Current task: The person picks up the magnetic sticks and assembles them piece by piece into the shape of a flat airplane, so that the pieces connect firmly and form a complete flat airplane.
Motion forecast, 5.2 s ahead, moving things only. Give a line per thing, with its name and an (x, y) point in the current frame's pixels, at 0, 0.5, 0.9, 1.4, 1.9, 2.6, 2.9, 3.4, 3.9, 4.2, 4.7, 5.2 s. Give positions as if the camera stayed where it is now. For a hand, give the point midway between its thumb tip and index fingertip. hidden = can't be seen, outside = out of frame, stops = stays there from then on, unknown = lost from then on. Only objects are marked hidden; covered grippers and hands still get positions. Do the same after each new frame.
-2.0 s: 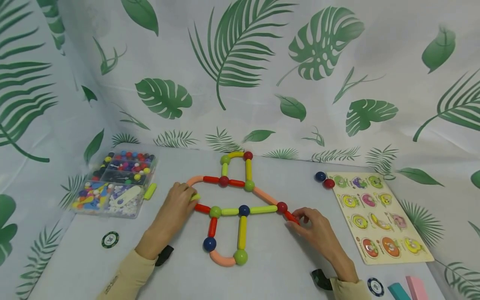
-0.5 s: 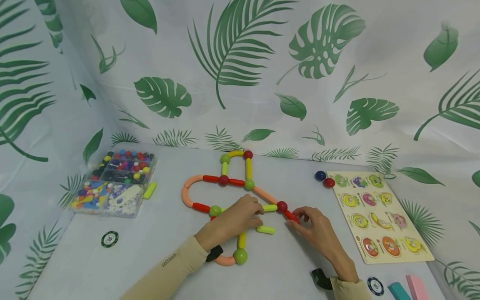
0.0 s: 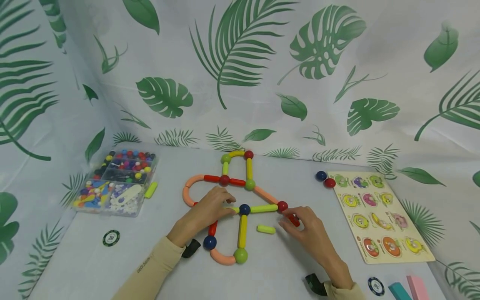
short lime-green magnetic stick: (266, 229) (265, 229) (275, 220) (299, 210) (296, 207) stops
red magnetic ball: (330, 182) (330, 182) (330, 182) (330, 182) (330, 182) (330, 182) (330, 182) (330, 183) (330, 183) (329, 185) (314, 197) (307, 203)
right hand: (290, 219) (272, 232) (283, 222) (306, 211) (303, 209) (304, 206) (314, 201) (338, 182) (337, 180) (336, 183) (321, 196) (313, 203)

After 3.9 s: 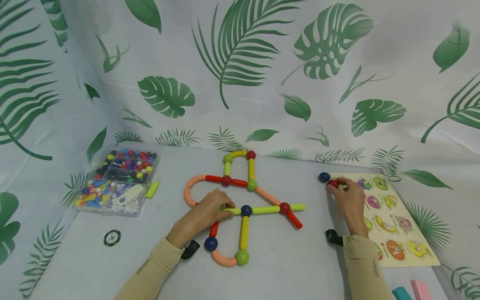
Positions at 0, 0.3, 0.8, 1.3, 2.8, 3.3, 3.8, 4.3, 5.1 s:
red magnetic ball: (333, 184) (332, 186) (317, 199) (310, 204) stops
dark blue magnetic ball: (324, 178) (324, 178) (324, 178) (324, 178) (323, 177) (325, 178) (324, 198) (314, 222) (301, 237)
right hand: (340, 181) (339, 184) (324, 198) (316, 205) (335, 173) (332, 177) (331, 197) (320, 221) (306, 234)

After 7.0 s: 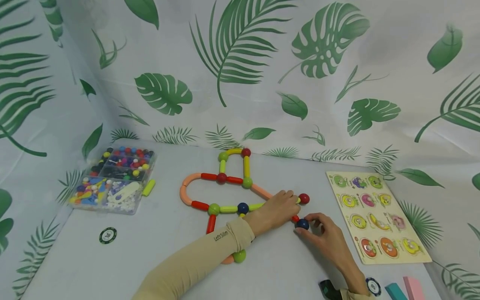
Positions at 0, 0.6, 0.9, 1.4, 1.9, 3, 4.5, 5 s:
short lime-green magnetic stick: (149, 187) (149, 187) (149, 187) (153, 189) (157, 190) (275, 222) (271, 223) (308, 209)
left hand: (300, 212) (297, 208) (255, 180) (172, 189) (164, 194) (279, 222) (263, 204) (282, 198)
right hand: (308, 223) (307, 223) (307, 223) (307, 222) (307, 222) (308, 223) (277, 226) (314, 210)

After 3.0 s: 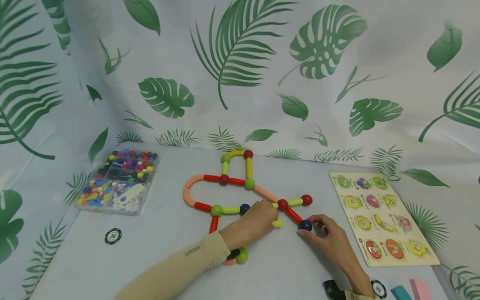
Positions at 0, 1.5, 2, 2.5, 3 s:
short lime-green magnetic stick: (277, 223) (273, 224) (310, 210) stops
left hand: (281, 224) (265, 205) (284, 199) (310, 196) (311, 223)
right hand: (310, 224) (279, 227) (316, 211) stops

